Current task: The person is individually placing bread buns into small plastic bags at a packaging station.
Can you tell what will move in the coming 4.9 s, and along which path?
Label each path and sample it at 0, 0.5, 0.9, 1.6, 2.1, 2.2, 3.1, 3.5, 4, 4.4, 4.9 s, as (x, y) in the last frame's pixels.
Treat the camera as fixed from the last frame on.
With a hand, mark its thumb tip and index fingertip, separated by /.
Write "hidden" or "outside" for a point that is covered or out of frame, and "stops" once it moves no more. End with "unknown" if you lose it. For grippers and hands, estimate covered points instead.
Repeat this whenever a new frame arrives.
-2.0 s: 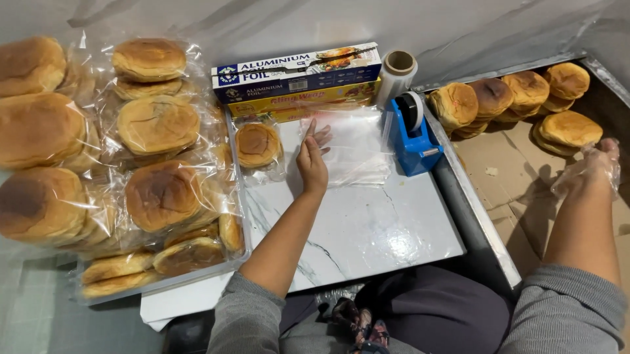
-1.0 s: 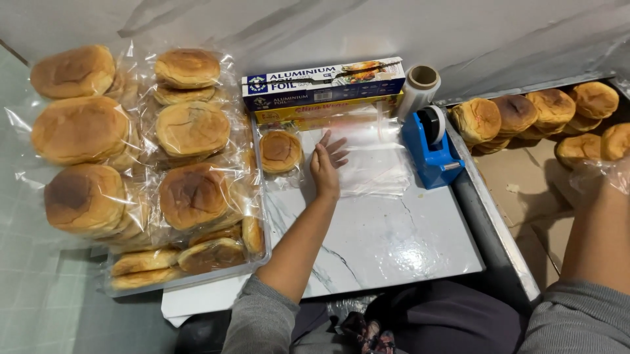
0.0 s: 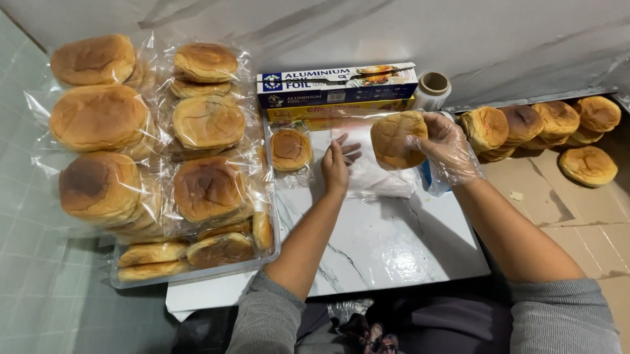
golden bread bun: (399, 140) (399, 143) (385, 158) (387, 152) (375, 158) (376, 156) (357, 148) (371, 150) (390, 180) (391, 177) (387, 162)
small clear plastic bag: (376, 143) (391, 153) (392, 163) (395, 158) (387, 160) (388, 158) (369, 137) (379, 139) (387, 169) (389, 167) (385, 155)
left hand: (334, 141)/(346, 134) (380, 161)/(371, 139) (382, 168)/(370, 145) (378, 162)/(370, 145) (381, 164)/(371, 148) (381, 163)/(371, 148) (350, 139)/(348, 140) (364, 144)/(363, 140) (368, 150)/(376, 146) (362, 145)/(369, 144) (353, 137)/(360, 141)
right hand: (400, 140)/(412, 114) (398, 138)/(409, 124) (396, 159)/(397, 146) (395, 153)/(401, 137) (402, 156)/(399, 137) (406, 151)/(403, 128) (428, 133)/(436, 127) (392, 153)/(395, 137) (394, 160)/(397, 148) (398, 151)/(402, 143) (414, 145)/(419, 136)

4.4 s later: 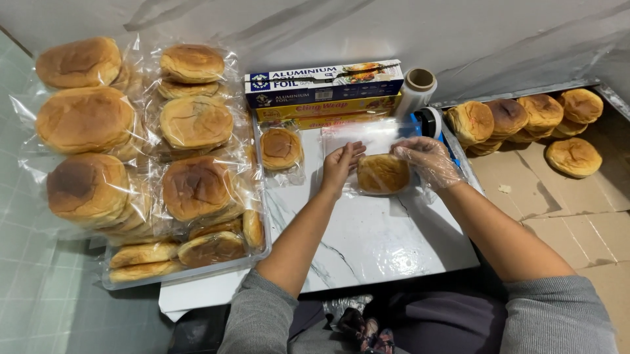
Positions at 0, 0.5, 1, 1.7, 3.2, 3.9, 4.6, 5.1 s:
golden bread bun: (383, 173) (377, 158) (370, 137) (369, 160) (375, 151) (368, 155) (342, 139) (301, 137)
small clear plastic bag: (381, 164) (376, 152) (368, 136) (370, 157) (375, 151) (368, 155) (341, 136) (301, 137)
left hand: (354, 143)/(362, 142) (345, 135)/(352, 139) (337, 134)/(346, 139) (344, 146)/(341, 151) (345, 147)/(338, 135) (368, 153)/(362, 149) (340, 136)/(335, 135) (304, 137)/(294, 115)
right hand: (390, 147)/(394, 140) (405, 141)/(409, 133) (400, 141)/(399, 141) (401, 158)/(402, 138) (386, 163)/(386, 147) (371, 160)/(369, 152) (370, 185)/(367, 173) (376, 175)/(371, 169)

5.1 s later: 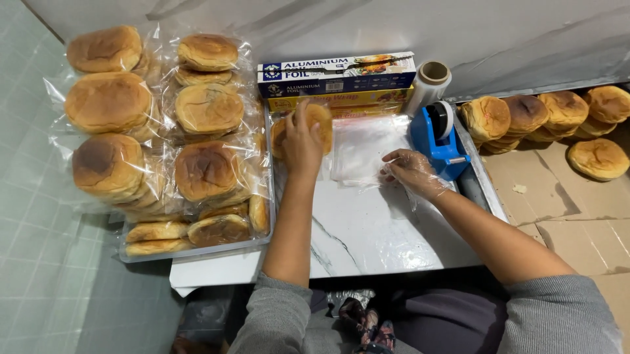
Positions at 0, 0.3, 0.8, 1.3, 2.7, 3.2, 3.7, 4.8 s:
golden bread bun: (313, 126) (289, 128) stops
small clear plastic bag: (313, 126) (290, 129) stops
small clear plastic bag: hidden (369, 151) (369, 151) (376, 151) (390, 145) (395, 144) stops
left hand: (317, 127)/(307, 104) (295, 123)/(299, 118) (326, 139)/(306, 116) (347, 140)/(352, 123) (389, 158)/(365, 121) (381, 147)/(373, 134) (375, 144)/(366, 144) (359, 132)/(375, 137)
right hand: (387, 168)/(382, 162) (385, 172)/(380, 165) (385, 173)/(380, 168) (402, 153)/(396, 144) (420, 136)/(424, 126) (411, 138)/(418, 137) (414, 136)/(400, 137) (416, 141)/(398, 143)

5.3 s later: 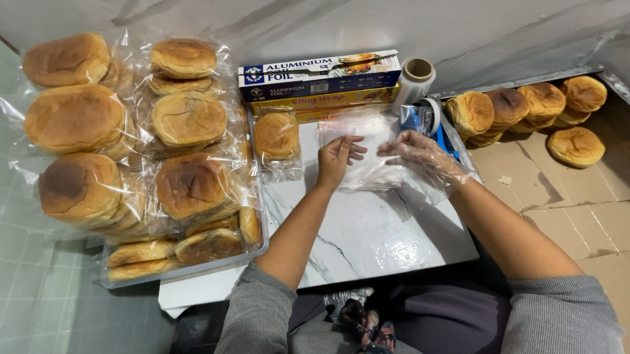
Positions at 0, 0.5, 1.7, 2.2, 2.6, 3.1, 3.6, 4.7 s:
small clear plastic bag: (386, 144) (389, 140) (386, 134) (386, 142) (382, 142) (384, 143) (382, 143) (370, 140)
left hand: (346, 134)/(363, 138) (349, 135)/(350, 129) (347, 135)/(352, 136) (353, 137)/(341, 119) (339, 131)/(339, 118) (353, 134)/(350, 129) (350, 132)/(346, 123) (340, 130)/(335, 131)
right hand: (396, 146)/(392, 143) (414, 133)/(391, 121) (416, 133)/(385, 129) (410, 133)/(380, 135) (410, 133)/(380, 134) (403, 141)/(377, 144) (409, 139)/(387, 121) (404, 139)/(402, 131)

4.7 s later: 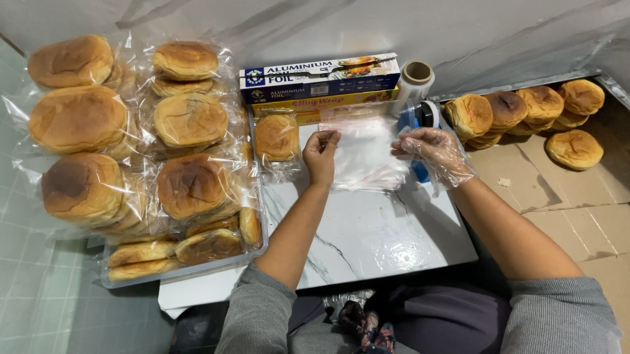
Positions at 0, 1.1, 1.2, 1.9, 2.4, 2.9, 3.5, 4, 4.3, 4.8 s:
golden bread bun: (574, 149) (574, 149) (574, 149) (574, 149) (574, 149) (576, 147) (567, 147) (551, 150) (550, 145) (544, 159)
small clear plastic bag: (369, 143) (369, 138) (370, 138) (373, 140) (362, 132) stops
right hand: (403, 141)/(401, 133) (406, 138)/(414, 120) (402, 141)/(411, 127) (409, 157)/(403, 108) (629, 133)/outside (611, 146)/(587, 151) (569, 147)/(581, 164) (535, 157)/(570, 149) (538, 148)/(563, 144) (527, 158)/(551, 148)

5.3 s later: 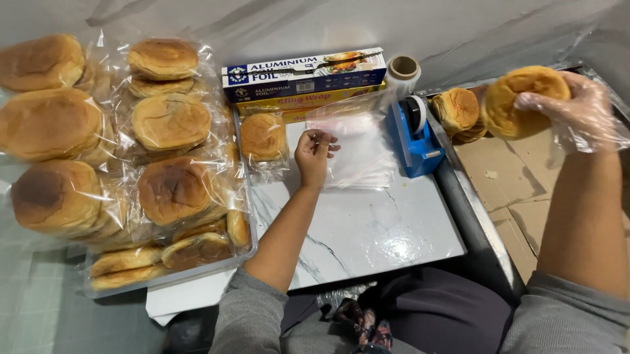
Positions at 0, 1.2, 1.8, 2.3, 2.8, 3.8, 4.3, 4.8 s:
golden bread bun: (525, 102) (382, 151) (362, 158) (364, 166) (373, 157) (366, 152) (345, 136) (362, 152)
small clear plastic bag: (353, 129) (376, 166) (376, 161) (374, 172) (380, 166) (376, 156) (359, 128) (374, 151)
left hand: (328, 134)/(325, 137) (367, 162)/(362, 140) (368, 166)/(358, 139) (369, 170)/(362, 147) (371, 171)/(363, 123) (366, 165)/(358, 141) (345, 139)/(335, 133) (367, 166)/(355, 140)
right hand: (519, 101)/(530, 84) (387, 149)/(391, 133) (388, 161)/(388, 144) (374, 171)/(374, 152) (382, 161)/(385, 142) (388, 153)/(392, 140) (406, 134)/(410, 129) (410, 129)/(408, 126)

